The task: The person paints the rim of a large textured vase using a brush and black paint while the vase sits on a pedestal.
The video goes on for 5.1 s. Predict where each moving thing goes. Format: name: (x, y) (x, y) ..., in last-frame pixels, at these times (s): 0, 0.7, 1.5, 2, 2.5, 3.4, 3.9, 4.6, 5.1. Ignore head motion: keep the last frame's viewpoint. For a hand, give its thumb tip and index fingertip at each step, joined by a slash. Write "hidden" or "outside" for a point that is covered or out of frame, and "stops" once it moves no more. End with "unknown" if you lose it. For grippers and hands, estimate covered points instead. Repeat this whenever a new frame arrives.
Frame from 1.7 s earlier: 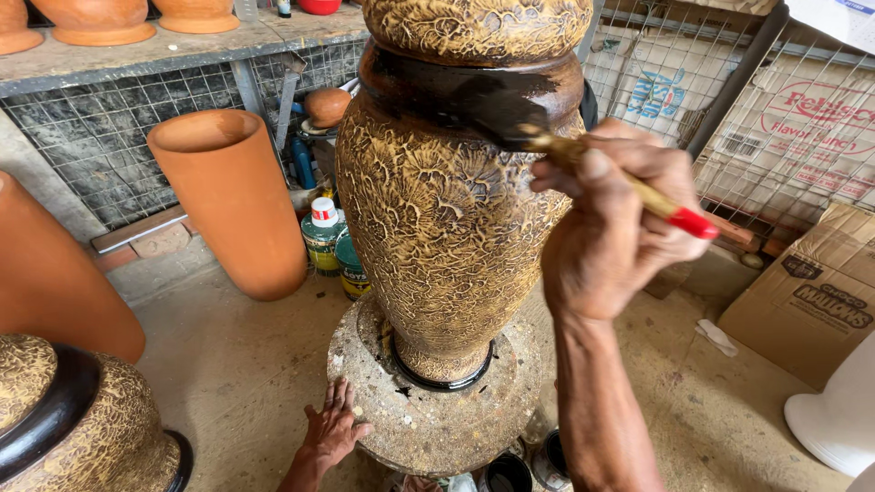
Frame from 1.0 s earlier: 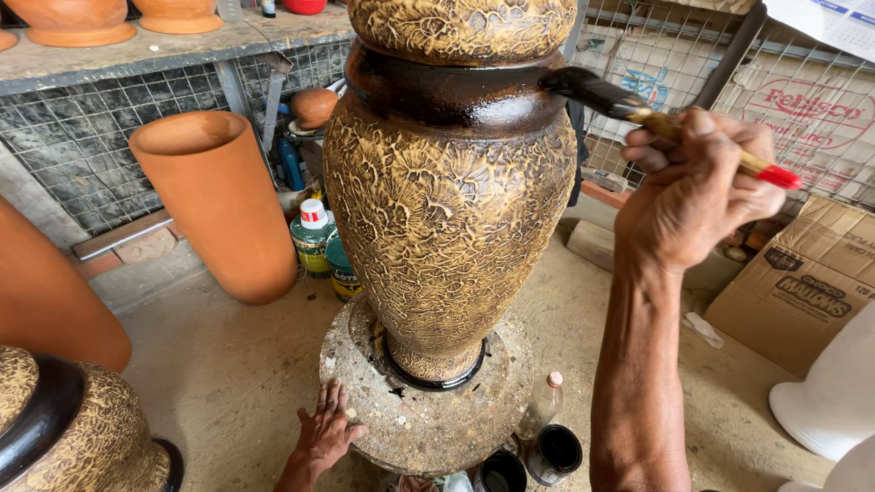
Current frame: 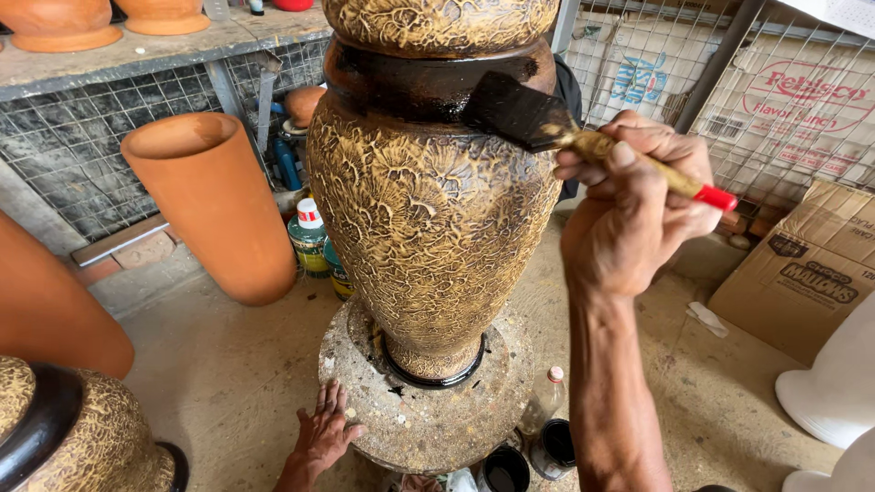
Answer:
paintbrush with red-tipped wooden handle: (591, 145) (799, 372) (539, 144) (523, 143) (575, 153) (591, 145) (770, 190) (574, 430) (520, 455)
right hand: (628, 152)/(632, 156) (837, 387)/(831, 386) (565, 134)/(559, 154) (546, 139)/(542, 156) (622, 146)/(615, 175) (631, 139)/(630, 152) (819, 194)/(803, 211) (573, 416)/(567, 420) (512, 450)/(512, 446)

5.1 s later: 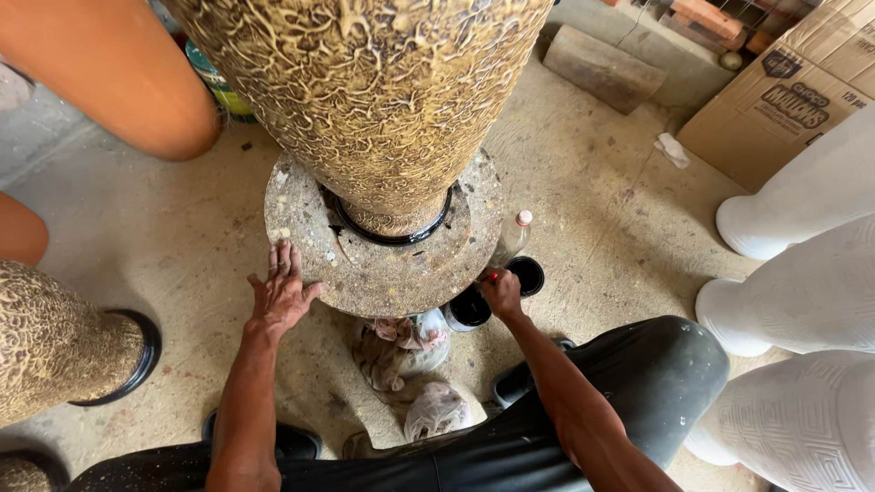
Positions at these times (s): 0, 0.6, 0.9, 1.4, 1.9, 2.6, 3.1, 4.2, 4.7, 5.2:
paintbrush with red-tipped wooden handle: (487, 284) (478, 294) (477, 295) (473, 295) (481, 290) (490, 287) (548, 279) outside outside outside
left hand: (321, 282)/(292, 244) (322, 278)/(291, 240) (321, 279)/(290, 242) (321, 278)/(290, 241) (321, 279)/(292, 243) (340, 292)/(294, 244) (339, 287)/(292, 244) stops
right hand: (480, 280)/(479, 277) (474, 294)/(475, 290) (471, 300)/(469, 291) (465, 290)/(462, 286) (475, 285)/(475, 284) (483, 273)/(480, 280) (572, 269)/(567, 278) outside outside outside

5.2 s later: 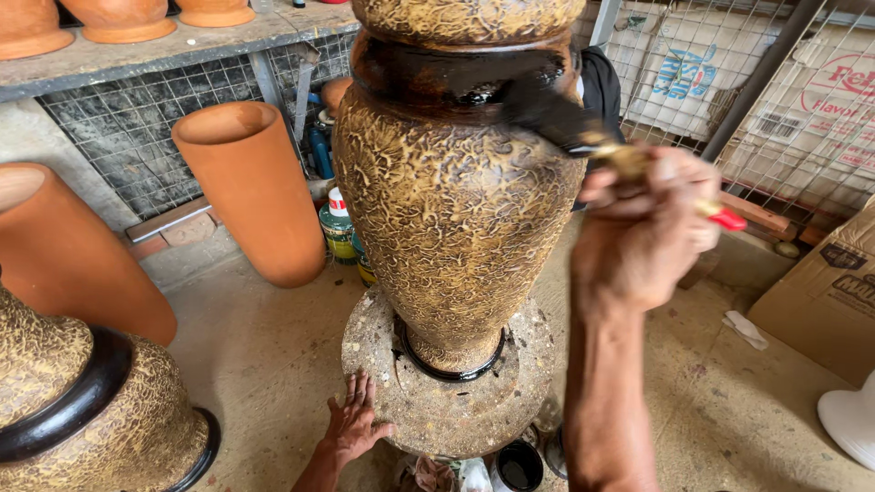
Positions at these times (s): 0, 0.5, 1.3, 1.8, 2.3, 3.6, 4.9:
paintbrush with red-tipped wooden handle: (618, 159) (699, 148) (688, 120) (691, 94) (743, 203) (686, 121) (610, 109)
left hand: (395, 427)/(367, 378) (391, 426)/(365, 373) (392, 416)/(364, 371) (390, 416)/(364, 370) (378, 411)/(361, 367) stops
right hand: (681, 167)/(659, 174) (757, 152)/(739, 151) (733, 116)/(721, 122) (738, 86)/(722, 95) (801, 208)/(784, 221) (730, 113)/(721, 130) (660, 97)/(646, 115)

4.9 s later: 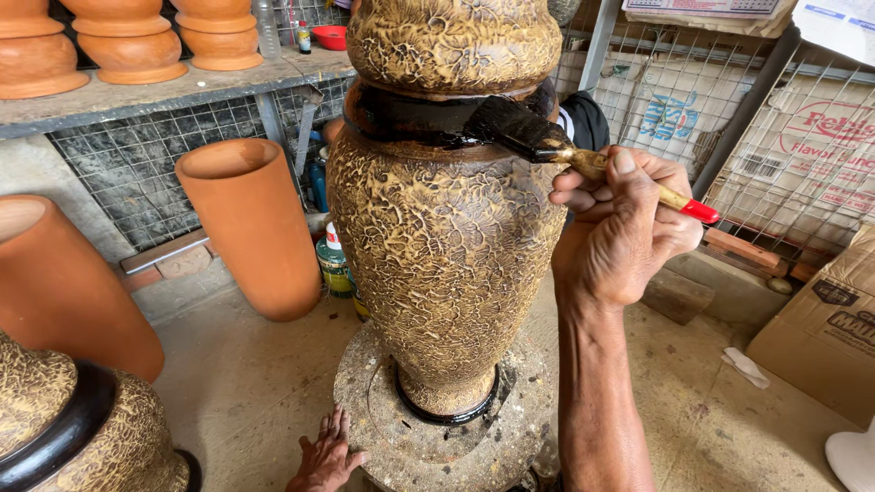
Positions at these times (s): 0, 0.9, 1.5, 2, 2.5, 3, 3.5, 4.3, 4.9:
paintbrush with red-tipped wooden handle: (588, 163) (571, 197) (678, 186) (706, 192) (774, 336) (550, 180) (536, 188) (532, 166) (677, 159)
right hand: (632, 153)/(621, 168) (607, 196)/(597, 206) (719, 182)/(704, 196) (759, 203)/(744, 205) (816, 350)/(804, 351) (589, 180)/(584, 179) (577, 190)/(571, 197) (575, 158)/(568, 170) (722, 149)/(708, 167)

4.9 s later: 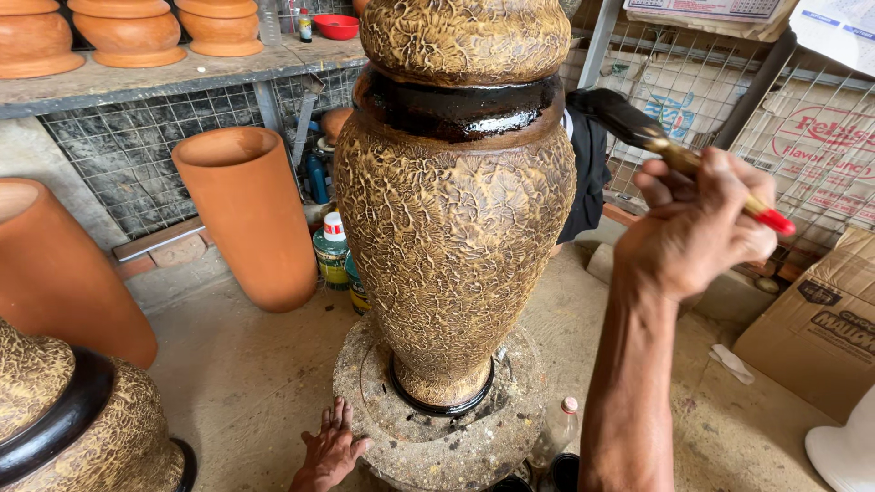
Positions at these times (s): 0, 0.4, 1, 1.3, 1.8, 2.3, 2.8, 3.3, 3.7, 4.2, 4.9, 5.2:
paintbrush with red-tipped wooden handle: (680, 159) (547, 195) (601, 196) (630, 171) (744, 258) (666, 162) (635, 142) (687, 165) (628, 163) (628, 159) (729, 323) (654, 183)
round paint-spattered turntable pedestal: (439, 413) (438, 414) (436, 415) (436, 416) (440, 424) (441, 420) (440, 419) (436, 417) (434, 419) (435, 416) (443, 431) (436, 418)
left hand: (371, 437)/(346, 403) (368, 436)/(345, 401) (368, 435)/(345, 395) (368, 431)/(344, 390) (356, 433)/(339, 396) (362, 437)/(334, 404) (362, 436)/(333, 404) (359, 432)/(331, 399) (355, 428)/(329, 394) (359, 426)/(340, 394) (364, 430)/(343, 394) (370, 437)/(343, 405)
right hand: (723, 150)/(708, 167) (579, 206)/(581, 204) (638, 205)/(629, 215) (663, 167)/(658, 176) (791, 261)/(788, 277) (748, 158)/(720, 167) (679, 127)/(676, 142) (745, 176)/(737, 176) (668, 156)/(663, 163) (696, 160)/(673, 170) (777, 335)/(774, 340) (711, 193)/(701, 204)

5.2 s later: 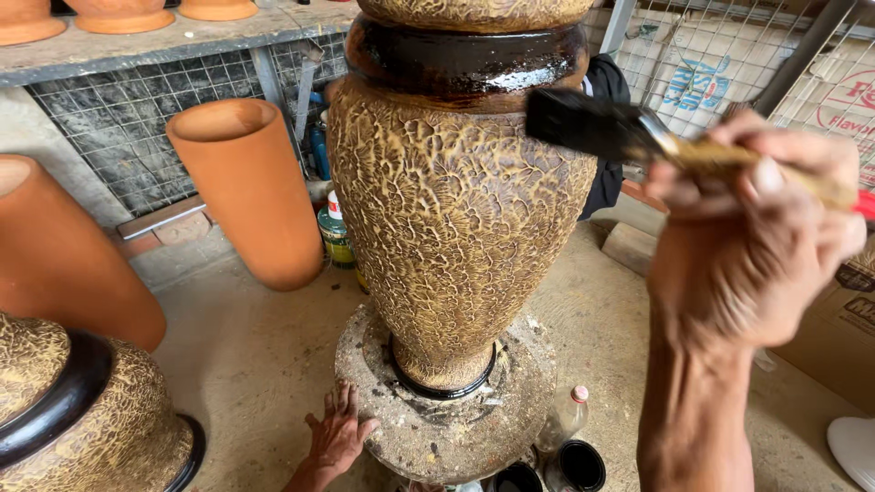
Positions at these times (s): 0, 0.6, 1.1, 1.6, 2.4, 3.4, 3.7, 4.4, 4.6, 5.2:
paintbrush with red-tipped wooden handle: (697, 157) (722, 94) (599, 107) (620, 118) (720, 114) (742, 101) (726, 94) (588, 133) (608, 132) (694, 116)
right hand: (769, 169)/(755, 183) (780, 107)/(770, 118) (624, 106)/(630, 95) (659, 123)/(653, 117) (752, 133)/(753, 137) (801, 113)/(797, 126) (776, 92)/(769, 109) (616, 138)/(616, 121) (640, 135)/(640, 118) (731, 134)/(731, 131)

